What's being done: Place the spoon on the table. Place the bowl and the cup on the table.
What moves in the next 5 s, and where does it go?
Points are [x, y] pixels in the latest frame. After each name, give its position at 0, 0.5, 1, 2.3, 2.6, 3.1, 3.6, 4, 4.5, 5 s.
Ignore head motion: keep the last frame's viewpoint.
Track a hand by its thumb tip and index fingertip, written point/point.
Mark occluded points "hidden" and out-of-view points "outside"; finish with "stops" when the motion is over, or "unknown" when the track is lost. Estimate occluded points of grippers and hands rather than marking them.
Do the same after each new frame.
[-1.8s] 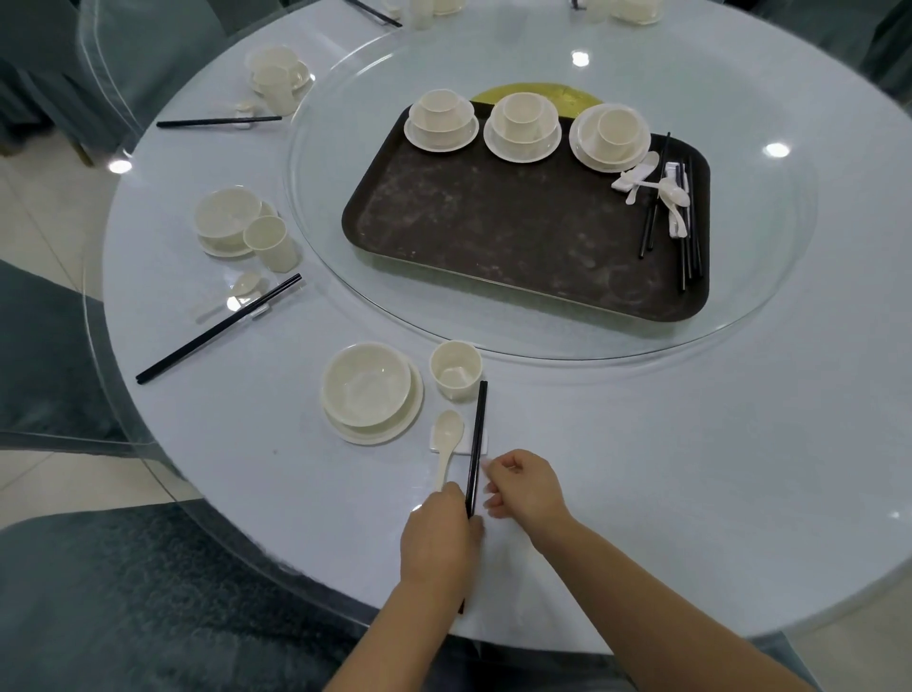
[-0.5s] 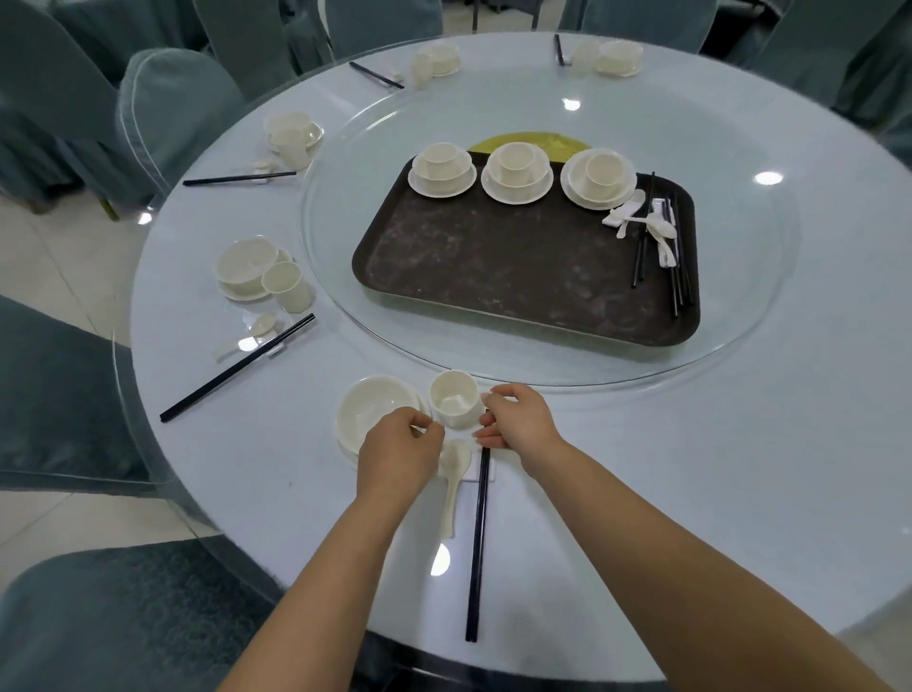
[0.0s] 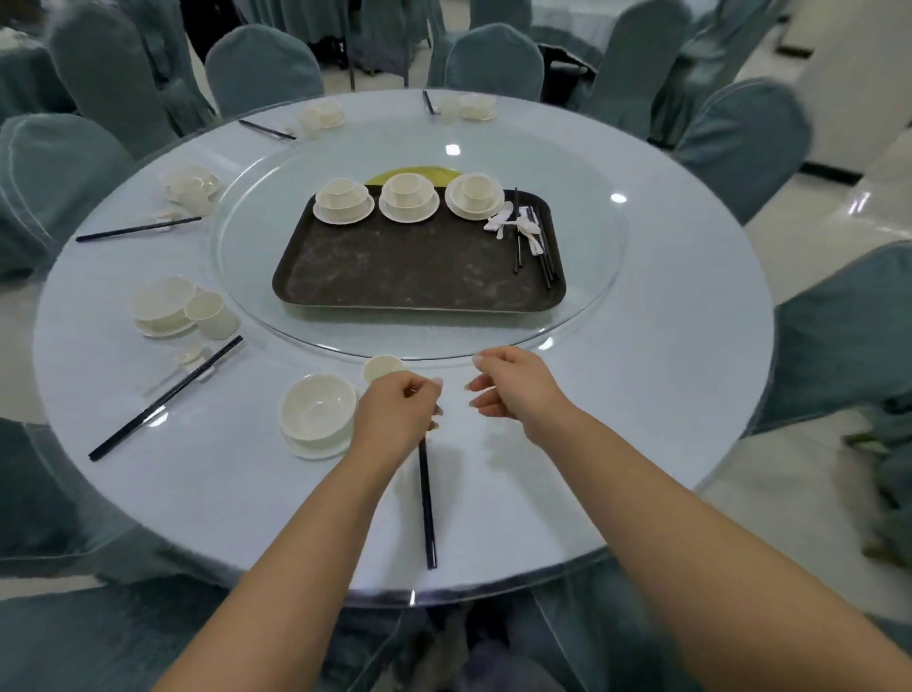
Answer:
dark brown serving tray: [419, 254] [419, 254] [419, 254] [419, 254] [419, 254] [419, 254] [419, 254] [419, 254] [419, 254] [445, 259]
left hand: [433, 375]/[436, 396] [621, 422]/[620, 442] outside [866, 381]/[870, 397] [817, 363]/[822, 373] [803, 288]/[806, 297] [704, 271]/[710, 280] [621, 271]/[624, 277] [537, 291]/[535, 294] [540, 300]/[544, 304]
right hand: [479, 357]/[474, 360] [663, 424]/[649, 429] outside [879, 364]/[874, 375] [829, 345]/[835, 355] [820, 264]/[818, 274] [755, 238]/[753, 246] [653, 248]/[650, 255] [571, 264]/[563, 268] [555, 273]/[560, 276]

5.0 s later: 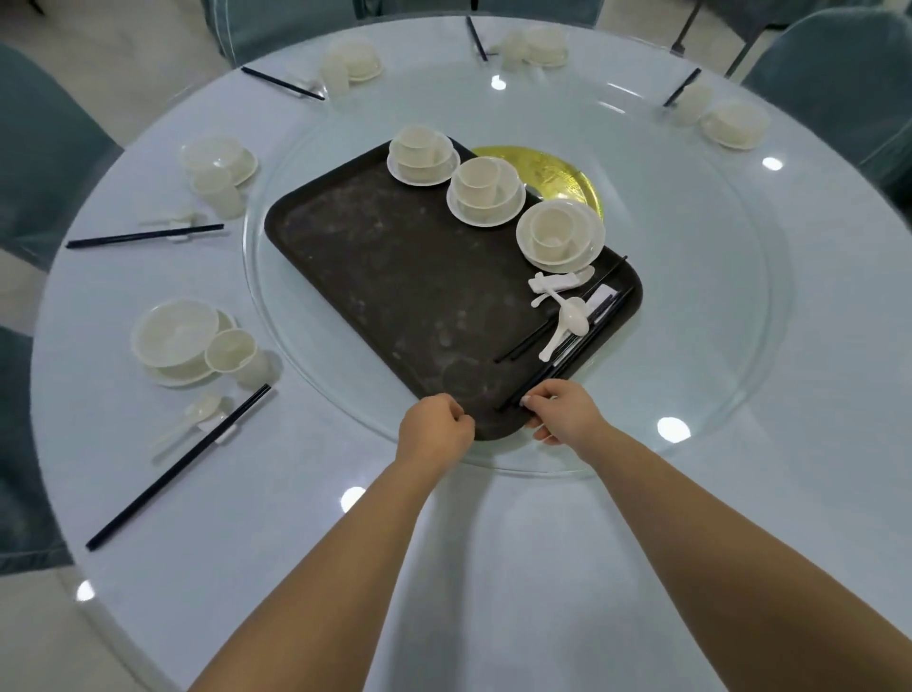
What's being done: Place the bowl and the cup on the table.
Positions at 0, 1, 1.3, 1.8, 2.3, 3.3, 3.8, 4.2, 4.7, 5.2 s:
dark brown serving tray: [453, 282] [501, 294] [519, 291] [536, 291] stops
small white plate: [486, 200] [486, 200] [486, 200] [486, 200] [486, 200] [508, 226] [504, 321] [467, 492] [445, 565] [440, 578]
small white bowl: [484, 188] [484, 188] [484, 188] [484, 188] [484, 188] [506, 217] [500, 314] [461, 474] [442, 538] [438, 545]
small white cup: [479, 180] [479, 180] [479, 180] [479, 180] [479, 180] [505, 212] [498, 309] [454, 474] [436, 539] [435, 549]
left hand: [459, 414]/[461, 423] [532, 391]/[519, 383] [535, 354]/[525, 366] [530, 357]/[534, 372] [486, 270]/[481, 274] [476, 249]/[468, 242] [463, 350]/[452, 344] [416, 517]/[401, 500] [400, 579]/[387, 565] [373, 549]/[377, 520]
right hand: [527, 399]/[525, 408] [650, 381]/[653, 371] [627, 357]/[630, 368] [609, 367]/[615, 383] [578, 285]/[579, 293] [535, 255]/[530, 255] [537, 350]/[539, 354] [500, 517]/[511, 525] [482, 578]/[493, 597] [497, 538]/[490, 522]

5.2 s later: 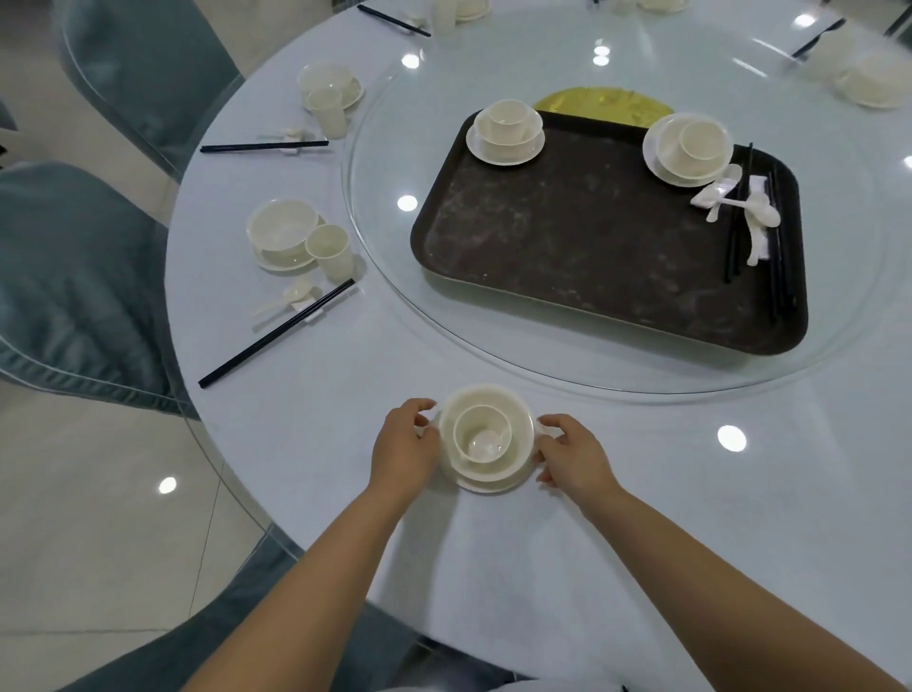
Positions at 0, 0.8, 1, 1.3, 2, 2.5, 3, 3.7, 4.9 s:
small white bowl: [486, 432] [476, 438] [476, 438] [476, 438] [476, 438] [473, 440] [450, 422] [453, 423] [445, 426]
small white cup: [483, 434] [472, 438] [477, 430] [518, 399] [557, 410] [557, 406] [557, 406] [548, 407] [543, 401]
left hand: [428, 423]/[434, 402] [433, 434]/[452, 417] [434, 425]/[454, 409] [473, 399]/[498, 379] [523, 414]/[529, 384] [431, 403]/[410, 385] [418, 400]/[396, 379] [500, 403]/[493, 376] [503, 414]/[490, 382]
right hand: [542, 438]/[537, 424] [511, 444]/[488, 420] [510, 439]/[488, 413] [556, 416]/[533, 383] [594, 433]/[572, 401] [529, 471]/[527, 448] [524, 469]/[507, 448] [538, 438]/[553, 413] [545, 463]/[552, 441]

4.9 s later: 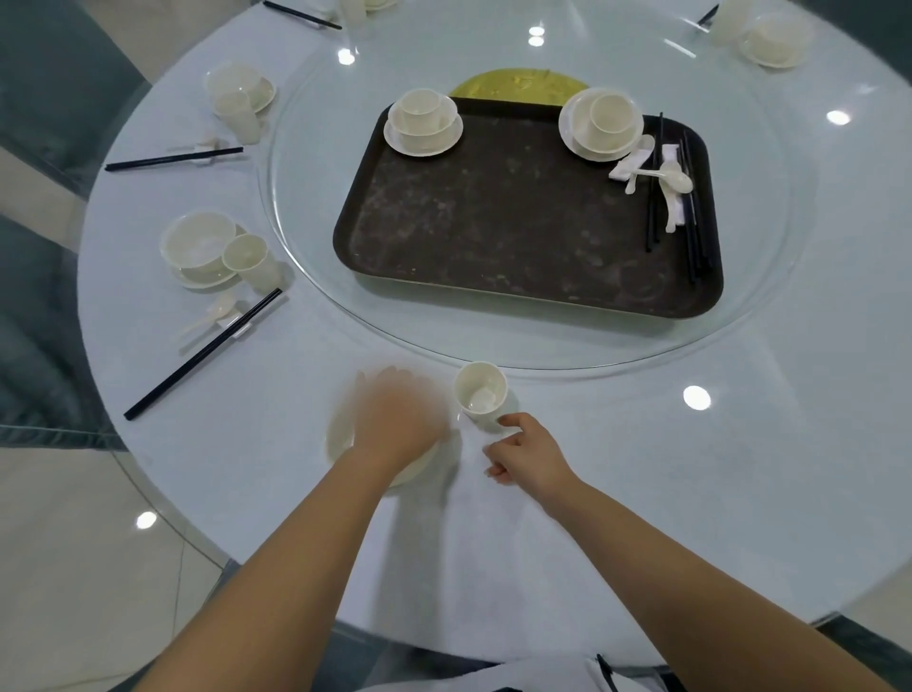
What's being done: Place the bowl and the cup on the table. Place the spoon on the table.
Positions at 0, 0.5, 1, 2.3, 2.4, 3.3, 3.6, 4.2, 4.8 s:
small white plate: [385, 437] [376, 441] [367, 448] [379, 445] stops
left hand: [441, 406]/[428, 376] [364, 432]/[321, 407] [363, 431]/[321, 414] [521, 288]/[511, 272] [537, 285]/[525, 270] [546, 268]/[526, 254] stops
right hand: [488, 450]/[495, 426] [428, 460]/[432, 413] [417, 476]/[422, 428] [615, 308]/[603, 301] [632, 299]/[620, 297] [611, 199]/[615, 206] [604, 178]/[609, 189] stops

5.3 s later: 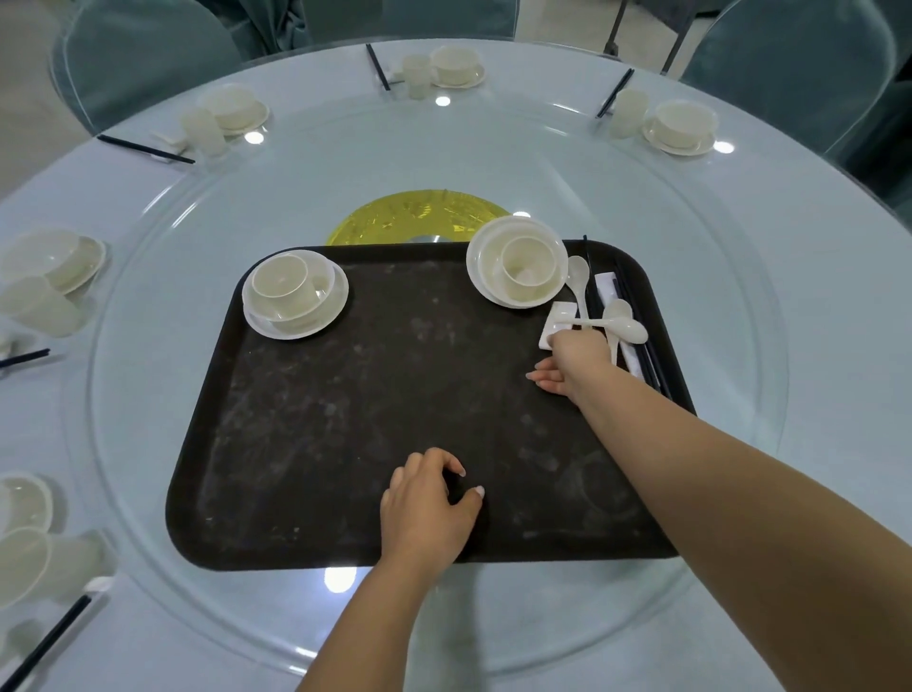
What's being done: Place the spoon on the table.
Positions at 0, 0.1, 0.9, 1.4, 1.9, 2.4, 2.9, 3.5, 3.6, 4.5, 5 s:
white chopstick rest: [557, 325] [555, 342] [428, 688] outside outside outside outside outside outside outside outside
left hand: [480, 477]/[461, 464] [480, 479]/[461, 465] [401, 676]/outside outside outside outside outside outside outside outside outside
right hand: [555, 350]/[548, 350] [555, 365]/[550, 367] outside outside outside outside outside outside outside outside outside

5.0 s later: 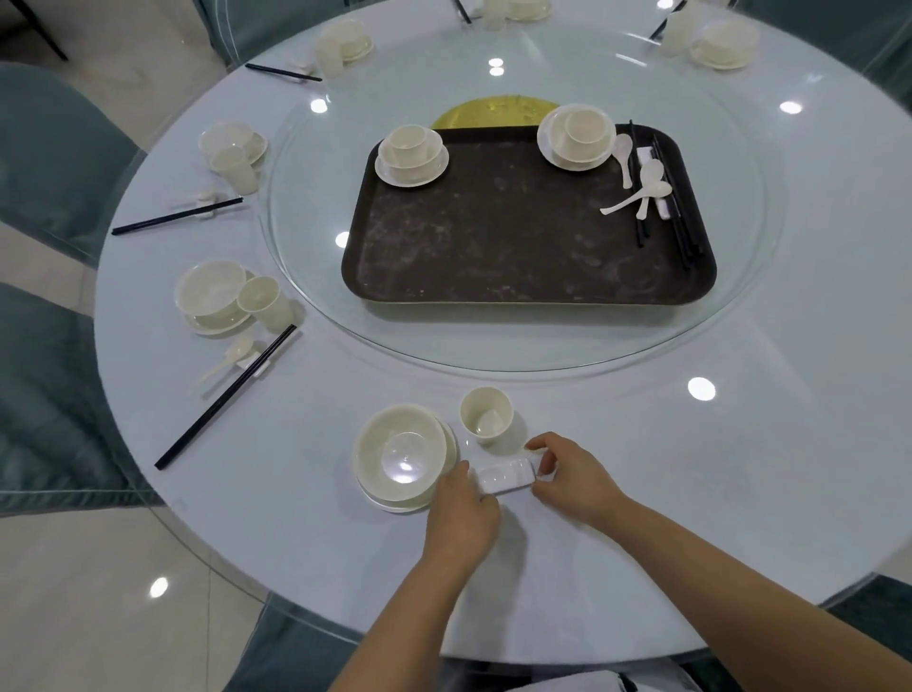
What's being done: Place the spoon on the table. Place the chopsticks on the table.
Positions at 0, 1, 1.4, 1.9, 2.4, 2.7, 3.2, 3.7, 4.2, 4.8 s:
pair of black chopsticks: [678, 214] [678, 214] [680, 211] [671, 228] [682, 248] [649, 290] [629, 283] [554, 344] [536, 467] [535, 513]
left hand: [482, 492]/[480, 473] [584, 286]/[579, 283] [572, 289]/[565, 289] [579, 289]/[571, 284] [636, 277]/[650, 293] [654, 290]/[658, 302] [623, 325]/[636, 324] [562, 395]/[575, 394] [544, 506]/[544, 511] [517, 509]/[501, 506]
right hand: [535, 483]/[527, 452] [688, 266]/[689, 259] [681, 247]/[687, 255] [667, 265]/[666, 284] [653, 280]/[649, 295] [644, 301]/[637, 323] [658, 295]/[649, 317] [556, 329]/[541, 343] [532, 460]/[538, 479] [535, 502]/[548, 515]

